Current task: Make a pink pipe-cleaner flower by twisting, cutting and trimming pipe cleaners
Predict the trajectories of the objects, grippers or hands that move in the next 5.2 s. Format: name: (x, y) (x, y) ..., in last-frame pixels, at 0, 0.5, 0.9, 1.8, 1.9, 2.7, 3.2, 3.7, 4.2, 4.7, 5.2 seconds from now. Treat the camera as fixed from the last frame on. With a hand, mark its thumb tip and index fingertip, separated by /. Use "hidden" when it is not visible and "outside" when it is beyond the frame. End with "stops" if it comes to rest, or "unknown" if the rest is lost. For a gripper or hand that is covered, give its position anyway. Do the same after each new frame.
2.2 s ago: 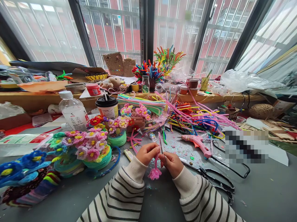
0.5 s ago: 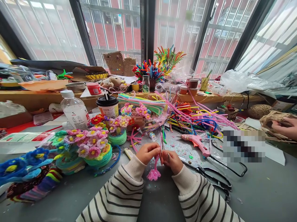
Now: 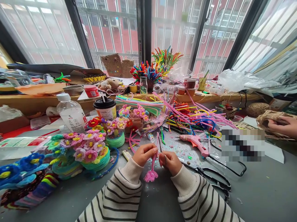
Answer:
pink pipe-cleaner flower: (152, 171) (151, 174) (150, 178) (150, 176) (150, 176) (145, 157) (145, 148) (148, 130) (147, 132) (143, 130) (144, 131)
small metal scissors: (161, 152) (162, 152) (162, 152) (162, 151) (163, 151) (165, 153) (164, 153) (165, 149) (162, 152) (155, 161) (153, 163)
left hand: (158, 149)/(155, 156) (159, 151)/(156, 158) (159, 153)/(156, 161) (159, 153)/(157, 161) (159, 153)/(157, 160) (147, 139)/(147, 144) (145, 137)/(146, 137) (153, 144)/(156, 138) (152, 142)/(147, 135) (147, 139)/(148, 137) (149, 140)/(149, 138)
right hand: (160, 154)/(161, 166) (160, 153)/(162, 165) (162, 153)/(162, 166) (161, 151)/(163, 165) (161, 152)/(164, 165) (165, 144)/(167, 160) (164, 146)/(160, 162) (158, 153)/(158, 156) (154, 159)/(155, 162) (154, 169)/(153, 178) (146, 175)/(160, 176)

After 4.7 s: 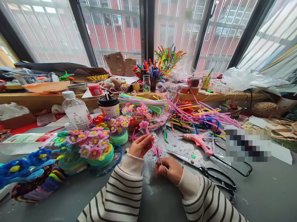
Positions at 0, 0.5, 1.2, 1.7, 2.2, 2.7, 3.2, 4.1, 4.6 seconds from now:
small metal scissors: (159, 159) (157, 161) (158, 158) (158, 159) (159, 158) (158, 159) (164, 154) (157, 161) (161, 156)
right hand: (158, 167)/(157, 176) (150, 173)/(163, 174) (154, 167)/(161, 174) (151, 169)/(163, 173) (155, 167)/(161, 174) (152, 167)/(165, 172) (162, 158)/(162, 169) (152, 170)/(164, 176) (156, 164)/(164, 172)

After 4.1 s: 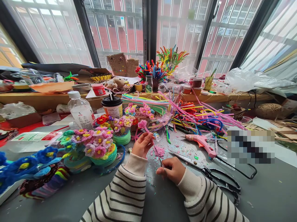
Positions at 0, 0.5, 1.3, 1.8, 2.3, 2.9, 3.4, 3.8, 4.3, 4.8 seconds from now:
pink pipe-cleaner flower: (145, 128) (145, 125) (146, 127) (147, 126) (144, 125) (143, 125) (138, 126) (141, 125) stops
right hand: (155, 170)/(167, 176) (159, 164)/(167, 172) (154, 171)/(168, 172) (157, 170)/(163, 178) (157, 168)/(165, 175) (153, 178)/(167, 177) (154, 169)/(170, 172) (156, 174)/(164, 176) (154, 171)/(168, 174) (157, 171)/(163, 178)

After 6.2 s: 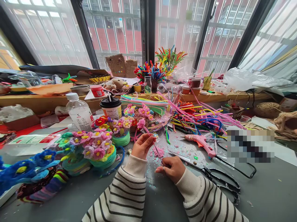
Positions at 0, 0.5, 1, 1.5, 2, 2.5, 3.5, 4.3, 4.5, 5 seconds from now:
small metal scissors: (161, 160) (161, 160) (161, 159) (162, 158) (160, 161) (161, 162) (161, 160) (172, 149) (172, 148) (161, 160)
left hand: (153, 138)/(151, 135) (152, 138)/(151, 135) (153, 138)/(152, 136) (152, 138)/(149, 136) (153, 137)/(150, 137) (155, 139)/(150, 140) (154, 138)/(149, 139) (160, 142)/(157, 141) (160, 142)/(157, 139) (153, 137)/(153, 134)
right hand: (154, 170)/(169, 171) (154, 169)/(169, 173) (154, 171)/(166, 174) (155, 168)/(166, 173) (153, 171)/(168, 173) (154, 173)/(166, 174) (154, 168)/(169, 172) (163, 154)/(161, 159) (165, 151)/(163, 161) (154, 170)/(163, 173)

